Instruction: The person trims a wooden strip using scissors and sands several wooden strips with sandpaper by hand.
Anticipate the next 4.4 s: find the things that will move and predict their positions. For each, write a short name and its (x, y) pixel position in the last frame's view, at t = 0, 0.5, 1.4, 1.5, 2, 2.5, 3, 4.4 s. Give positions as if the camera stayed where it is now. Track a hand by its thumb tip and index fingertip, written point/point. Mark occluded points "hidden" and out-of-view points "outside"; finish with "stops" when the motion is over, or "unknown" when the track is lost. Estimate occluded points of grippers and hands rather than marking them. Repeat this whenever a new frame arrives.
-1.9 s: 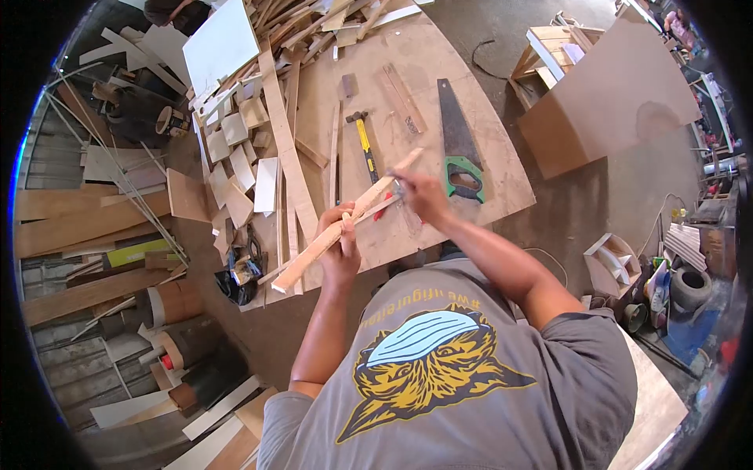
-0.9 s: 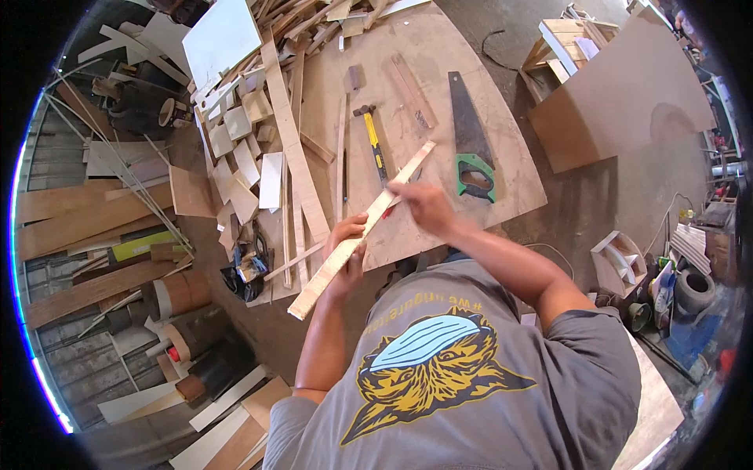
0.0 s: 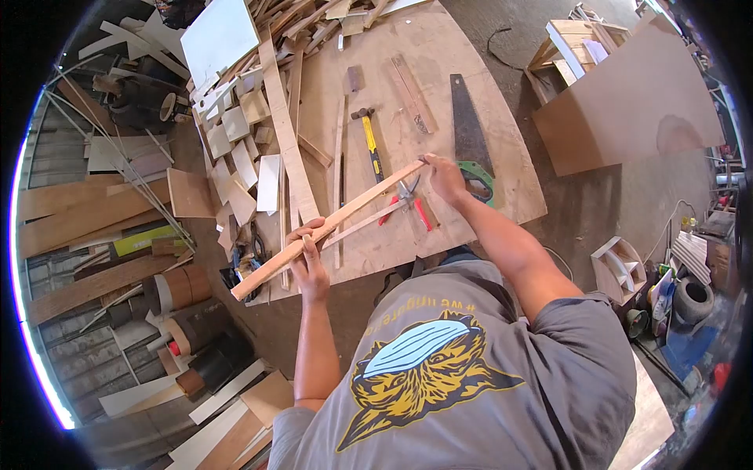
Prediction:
flat light wooden strip: (331, 224) (330, 216) (324, 198) (326, 198) (332, 197) (335, 207) (326, 216) (324, 255)
folded piece of sandpaper: (424, 159) (426, 158) (432, 149) (433, 148) (448, 158) (388, 183) (357, 202) (311, 251)
left hand: (305, 239)/(311, 230) (301, 232)/(307, 222) (274, 208)/(290, 211) (271, 206)/(288, 212) (274, 205)/(287, 199) (286, 217)/(297, 208) (293, 222)/(301, 208) (265, 293)/(291, 251)
right hand: (432, 166)/(422, 155) (432, 169)/(423, 156) (437, 158)/(431, 149) (440, 153)/(434, 143) (451, 162)/(448, 151) (410, 192)/(397, 181) (367, 214)/(354, 195) (349, 262)/(325, 241)

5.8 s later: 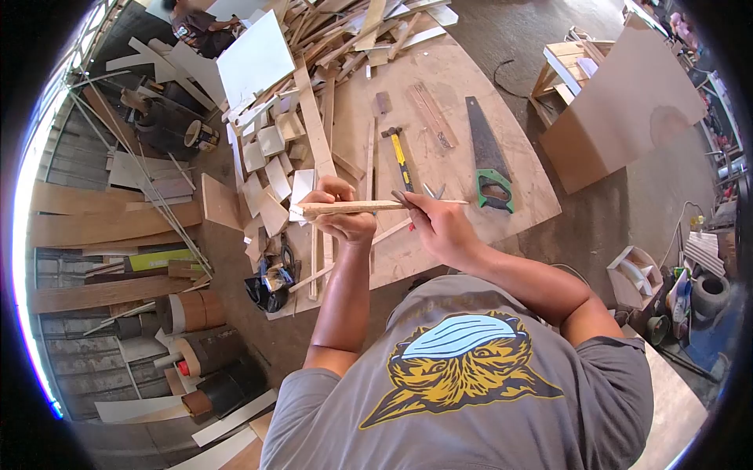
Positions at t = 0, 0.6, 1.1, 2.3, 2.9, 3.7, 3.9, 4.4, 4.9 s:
flat light wooden strip: (376, 206) (373, 192) hidden (367, 165) (376, 157) (386, 170) (399, 168) (402, 166) (371, 181)
folded piece of sandpaper: (401, 199) (340, 222) (312, 195) (370, 161) (396, 156) (404, 170) (411, 172) (429, 184) (450, 198)
left hand: (324, 218)/(328, 195) (337, 192)/(357, 184) (382, 178)/(386, 178) (353, 177)/(394, 157) (357, 174)/(360, 127) (290, 206)/(336, 165) (296, 188)/(342, 161) (269, 154)/(310, 154) (240, 153)/(278, 156)
right hand: (413, 213)/(404, 197) (374, 242)/(347, 222) (353, 216)/(326, 190) (405, 181)/(385, 156) (418, 175)/(404, 150) (413, 186)/(405, 169) (421, 198)/(417, 182) (440, 201)/(434, 190) (462, 202)/(458, 195)

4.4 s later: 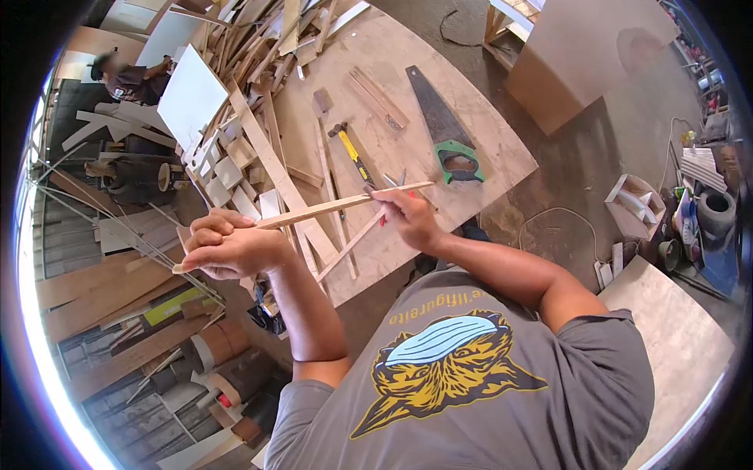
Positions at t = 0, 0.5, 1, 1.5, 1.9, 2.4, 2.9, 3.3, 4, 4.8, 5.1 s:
flat light wooden strip: (308, 214) (308, 210) (310, 207) (312, 211) (302, 227) (291, 257) (275, 284) (309, 258) (309, 249) (261, 279) (225, 321)
folded piece of sandpaper: (371, 192) (411, 186) (423, 184) (424, 181) (363, 202) (320, 222) (281, 259) (336, 220) (389, 199) (388, 190) (303, 204)
left hand: (177, 266)/(216, 239) (166, 255)/(202, 236) (169, 251)/(201, 235) (190, 230)/(197, 227) (212, 248)/(208, 242) (223, 278)/(206, 268) (230, 297)/(214, 281) (248, 278)/(239, 267) (221, 318)/(246, 283) (186, 305)/(213, 265) (140, 285)/(177, 253)
right hand: (388, 207)/(378, 196) (424, 187)/(419, 180) (427, 186)/(423, 179) (427, 182)/(424, 174) (367, 208)/(361, 197) (326, 231)/(318, 221) (289, 273)/(278, 260) (349, 231)/(337, 220) (404, 200)/(400, 192) (393, 199)/(389, 186) (319, 215)/(308, 199)

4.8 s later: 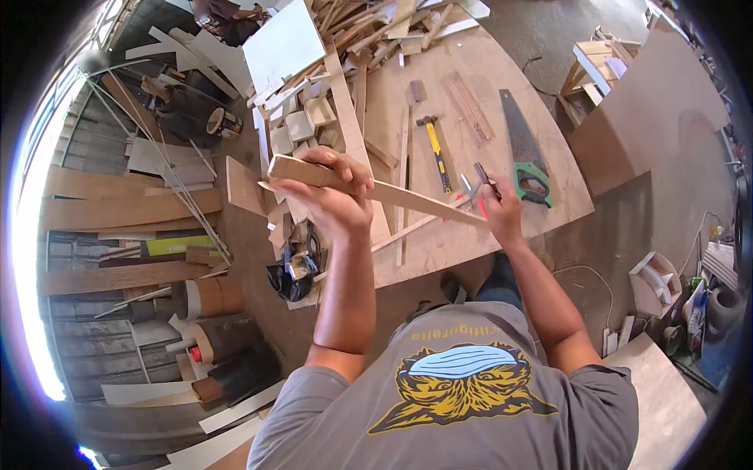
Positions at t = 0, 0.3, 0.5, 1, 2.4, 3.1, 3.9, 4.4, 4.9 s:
flat light wooden strip: (382, 192) (347, 203) (386, 230) (423, 247) (279, 218) (475, 151) (480, 143) stops
folded piece of sandpaper: (485, 177) (459, 135) (429, 127) (458, 126) (382, 262) (487, 197) (494, 160) (493, 157) (464, 166)
thin wooden strip: (402, 234) (402, 234) (402, 234) (402, 234) (402, 234) (396, 235) (391, 183) (395, 177) (400, 190)
left hand: (267, 188)/(326, 158) (251, 112)/(323, 106) (369, 133)/(416, 157) (423, 155)/(446, 179) (162, 203)/(193, 164) (409, 238)/(400, 227) (389, 186)/(387, 187) (396, 177)/(388, 178) (408, 196)/(396, 196)
right hand: (487, 187)/(487, 175) (471, 150)/(466, 131) (454, 141)/(444, 114) (471, 141)/(464, 122) (377, 271)/(379, 269) (484, 199)/(492, 197) (493, 166)/(495, 165) (491, 161)/(493, 164) (465, 169)/(469, 168)

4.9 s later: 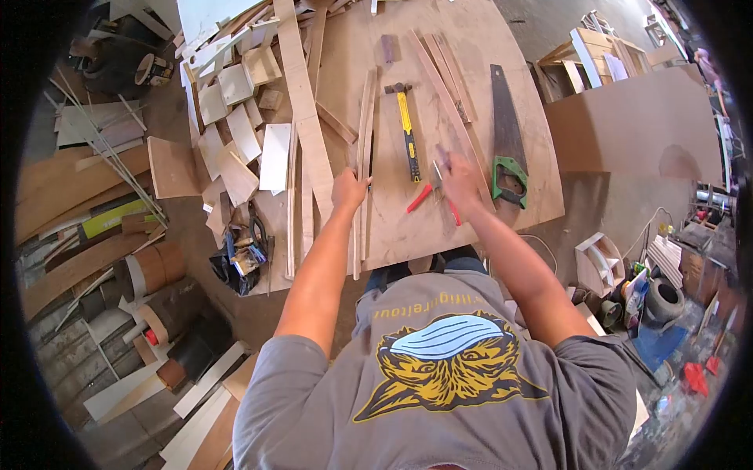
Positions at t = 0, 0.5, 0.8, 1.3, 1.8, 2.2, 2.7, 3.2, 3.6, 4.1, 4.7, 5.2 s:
folded piece of sandpaper: (442, 157) (396, 192) (375, 182) (387, 196) (392, 198) (406, 195) (423, 204) (421, 201) (409, 190) (355, 203) (413, 192) (419, 186)
thin wooden strip: (359, 170) (355, 172) (346, 153) (350, 164) (348, 167) (324, 165) (247, 164) (263, 166) (281, 176) (313, 178) (391, 166) (397, 161)
thin wooden strip: (368, 162) (366, 172) (339, 139) (344, 148) (356, 157) (370, 150) (346, 137) (368, 128) (390, 159) (382, 147) stops
left hand: (368, 180)/(354, 178) (369, 166)/(364, 174) (357, 150)/(358, 155) (346, 149)/(357, 158) (343, 147)/(360, 148) (320, 134)/(339, 127) (263, 86)/(268, 103) (256, 100)/(277, 104) (281, 132)/(297, 135) (316, 149)/(328, 154) (340, 211)/(305, 200) (337, 215)/(302, 201)
right hand: (444, 162)/(447, 160) (391, 197)/(396, 200) (371, 189)/(376, 186) (378, 202)/(374, 200) (386, 203)/(382, 207) (397, 199)/(394, 201) (418, 212)/(411, 215) (415, 209)/(410, 212) (403, 197)/(405, 194) (352, 209)/(355, 203) (406, 196)/(407, 196) (412, 189)/(413, 195)

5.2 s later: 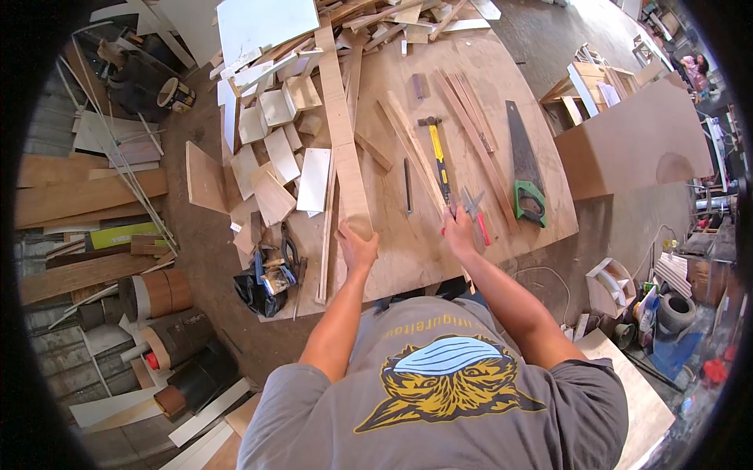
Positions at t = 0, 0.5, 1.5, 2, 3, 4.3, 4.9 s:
flat light wooden strip: (480, 148) (480, 148) (480, 148) (480, 148) (480, 148) (473, 140) (488, 126)
folded piece of sandpaper: (453, 207) (453, 203) (462, 205) (459, 208) (456, 212) (500, 199) (499, 184)
thin wooden strip: (433, 184) (433, 182) (444, 187) (440, 190) (438, 197) (404, 191) (404, 191)
long wide plywood plank: (341, 135) (346, 135) (368, 151) (368, 151) (368, 151) (344, 145) (380, 145)
long narrow wooden stick: (331, 188) (331, 188) (331, 188) (332, 171) (334, 171) (330, 179) (330, 179)
left hand: (376, 234)/(343, 220) (385, 240)/(366, 219) (377, 243)/(355, 230) (330, 236)/(326, 238) (332, 236)/(329, 243) (333, 218)/(330, 226) (382, 219)/(376, 222)
right hand: (447, 209)/(447, 216) (448, 204)/(449, 210) (455, 207)/(456, 215) (453, 212)/(455, 219) (451, 215)/(450, 219) (495, 204)/(507, 199) (496, 185)/(502, 186)

